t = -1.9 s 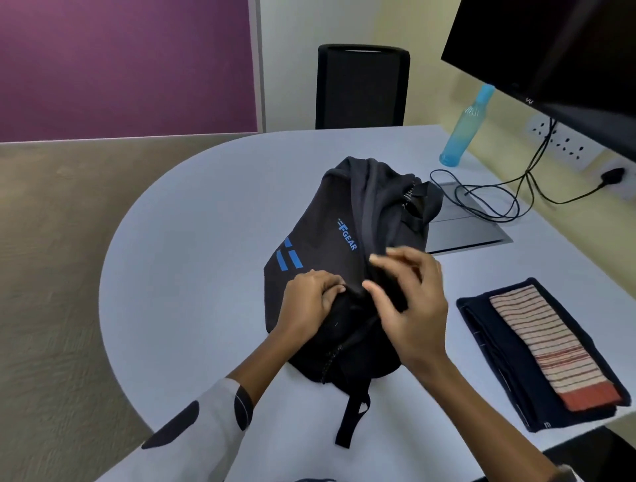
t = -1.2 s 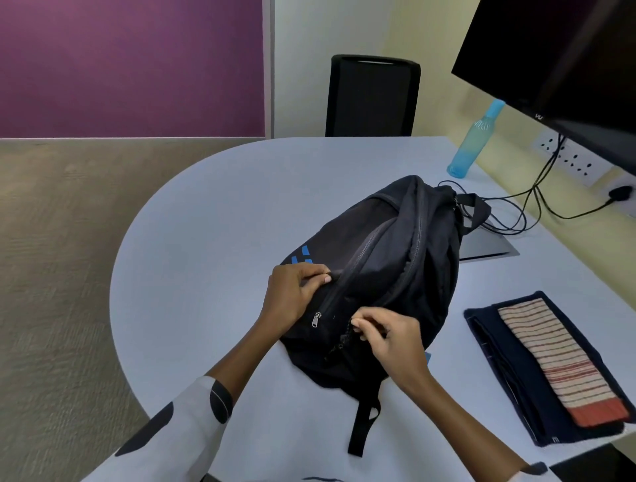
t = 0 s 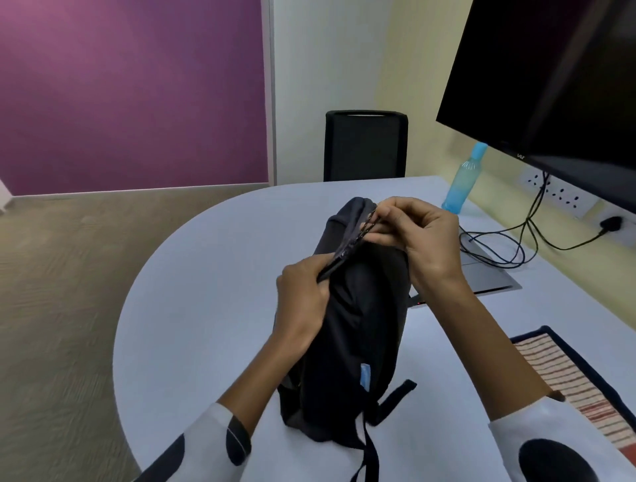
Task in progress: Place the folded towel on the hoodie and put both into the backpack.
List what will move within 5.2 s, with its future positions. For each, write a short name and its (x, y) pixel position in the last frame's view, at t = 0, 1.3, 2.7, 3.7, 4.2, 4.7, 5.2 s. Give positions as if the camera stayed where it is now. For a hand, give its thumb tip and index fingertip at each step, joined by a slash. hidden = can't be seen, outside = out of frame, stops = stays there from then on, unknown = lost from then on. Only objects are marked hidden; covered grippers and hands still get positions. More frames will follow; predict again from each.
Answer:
black backpack with blue logo: (348, 318) (314, 340) (403, 368) (402, 400) (406, 386) (412, 380) (411, 375)
folded navy hoodie with striped towel: (571, 383) (571, 383) (571, 383) (571, 383) (571, 383) (573, 400) (526, 366)
left hand: (322, 273)/(346, 264) (359, 241)/(349, 248) (470, 342)/(460, 345) (423, 365)/(415, 377) (356, 253)/(358, 260) (360, 260)/(362, 268) (356, 256)/(357, 260)
right hand: (381, 207)/(376, 212) (396, 262)/(396, 265) (465, 305)/(474, 277) (444, 430)/(478, 361) (472, 426)/(493, 374) (507, 425)/(551, 379) (448, 348)/(500, 340)

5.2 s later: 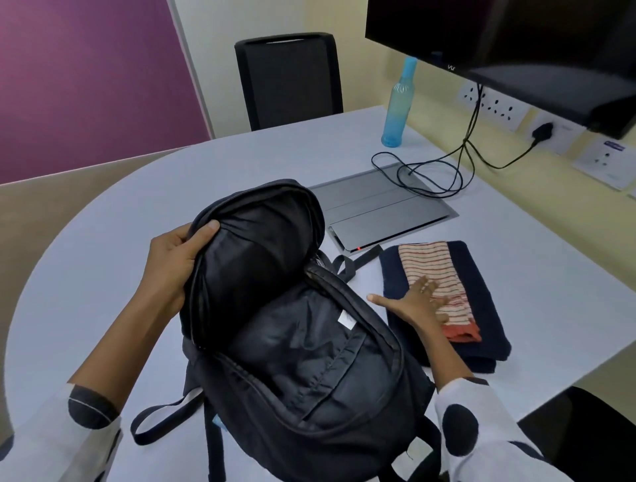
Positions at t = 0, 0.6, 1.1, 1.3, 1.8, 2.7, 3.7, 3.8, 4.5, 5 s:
black backpack with blue logo: (298, 343) (296, 324) (294, 323) (292, 321) (291, 313) (247, 313) (222, 313) (231, 320) (237, 344) (241, 347)
folded navy hoodie with striped towel: (442, 300) (439, 291) (437, 291) (436, 292) (436, 273) (265, 321) (271, 337) (271, 344) (279, 335) (279, 335)
left hand: (216, 222)/(224, 226) (213, 209)/(218, 211) (207, 212)/(214, 213) (205, 214)/(212, 215) (200, 199)/(210, 208) (160, 158)/(174, 182) (169, 176)/(181, 199) (163, 178)/(181, 193) (168, 191)/(189, 199) (209, 221)/(219, 236)
right hand: (366, 296)/(423, 277) (423, 366)/(421, 293) (403, 362)/(427, 302) (409, 366)/(426, 306) (432, 273)/(447, 272) (306, 377)/(281, 357) (247, 345)/(253, 296) (261, 358)/(263, 310) (291, 419)/(300, 420) (263, 383)/(263, 378)

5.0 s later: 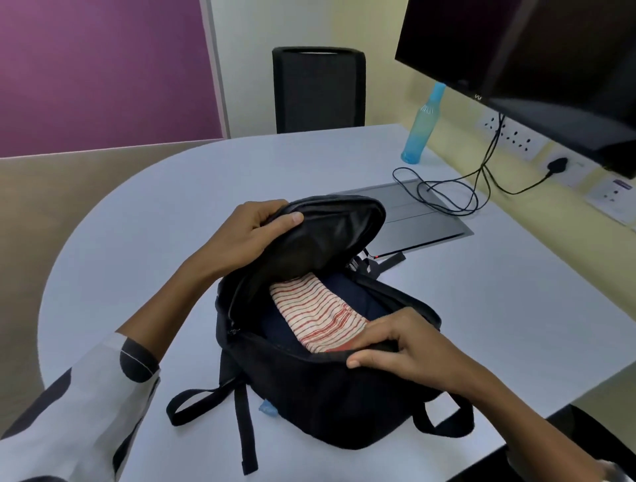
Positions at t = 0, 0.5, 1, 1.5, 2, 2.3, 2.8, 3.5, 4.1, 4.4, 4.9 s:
black backpack with blue logo: (323, 328) (362, 339) (322, 332) (326, 330) (331, 324) (340, 326) (346, 325) (357, 310) (358, 307) (351, 299) (342, 294)
left hand: (299, 212)/(300, 227) (400, 203)/(402, 208) (368, 271)/(342, 295) (360, 260)/(347, 290) (333, 251)/(356, 244) (344, 263)/(353, 266) (349, 267)/(354, 267) (321, 230)/(325, 233) (390, 229)/(399, 234) (369, 210)/(381, 214) (383, 209)/(402, 211)
right hand: (345, 362)/(340, 358) (404, 272)/(396, 270) (355, 284)/(350, 272) (380, 254)/(376, 256) (379, 239)/(375, 244) (375, 249)/(373, 254) (394, 250)/(390, 256) (452, 261)/(449, 271) (449, 222)/(443, 227) (448, 247)/(442, 254) (433, 209)/(431, 215)

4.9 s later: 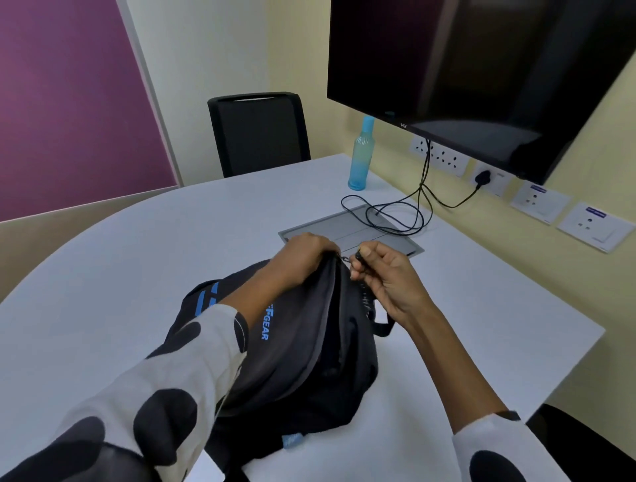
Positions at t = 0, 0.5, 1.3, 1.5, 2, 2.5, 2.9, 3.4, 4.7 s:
black backpack with blue logo: (283, 348) (264, 336) (256, 337) (247, 343) (228, 344) (223, 347) (211, 348) (210, 332) (221, 332)
left hand: (317, 250)/(336, 248) (286, 237)/(273, 259) (288, 272)/(298, 286) (251, 264)/(259, 282) (191, 276)/(205, 291) (185, 290)/(202, 302) (168, 293)/(185, 303) (156, 324)/(170, 334) (150, 371)/(153, 386)
right hand: (357, 248)/(355, 254) (319, 257)/(314, 262) (315, 269)/(287, 251) (277, 255)/(271, 253) (258, 237)/(243, 228) (232, 252)/(223, 246) (211, 285)/(194, 262) (204, 274)/(200, 267) (248, 267)/(234, 266)

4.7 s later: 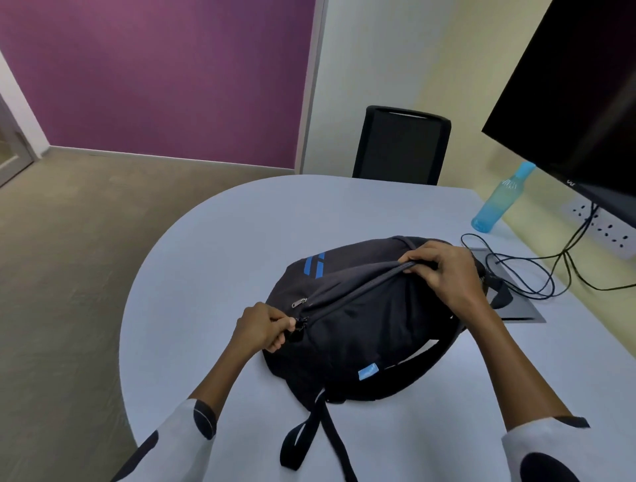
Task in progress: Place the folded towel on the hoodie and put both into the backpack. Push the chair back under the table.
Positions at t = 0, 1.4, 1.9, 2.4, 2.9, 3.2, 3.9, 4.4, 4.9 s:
black backpack with blue logo: (363, 313) (381, 324) (543, 347) outside outside outside outside stops
left hand: (293, 318)/(293, 331) (433, 245)/(435, 249) (577, 239)/(578, 239) outside outside outside outside unknown
right hand: (407, 267)/(398, 261) (457, 342)/(459, 348) outside outside outside outside outside unknown

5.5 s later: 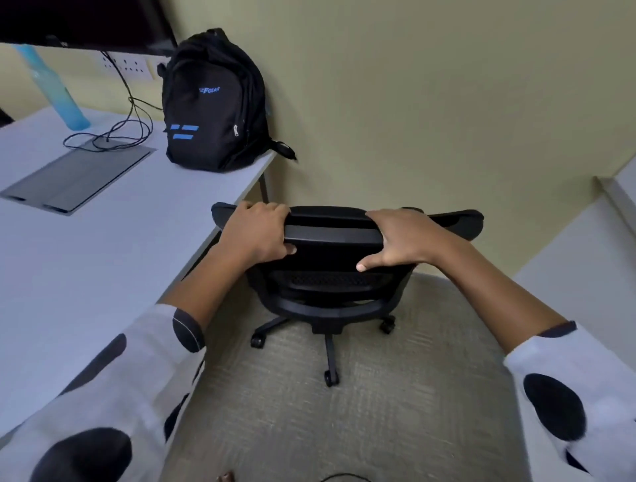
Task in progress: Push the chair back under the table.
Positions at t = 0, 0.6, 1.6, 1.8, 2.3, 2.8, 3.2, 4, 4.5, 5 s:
black wheeled office chair: (333, 263) (331, 282) (354, 367) (355, 369) (359, 354) (345, 340) (321, 322) (266, 305) (239, 294) (241, 288)
left hand: (299, 246)/(290, 213) (320, 293)/(295, 259) outside/(363, 475) outside (526, 457)/(470, 438) (491, 390)/(446, 383) (441, 347)/(393, 348) (319, 285)/(265, 282) (267, 261)/(219, 266) (267, 233)/(230, 241)
right hand: (356, 269)/(366, 232) (381, 292)/(391, 258) outside/(487, 437) outside/(521, 436) (566, 386)/(529, 351) (524, 330)/(489, 302) (465, 294)/(432, 269) (341, 250)/(314, 223) (296, 232)/(275, 209) (295, 205)/(272, 189)

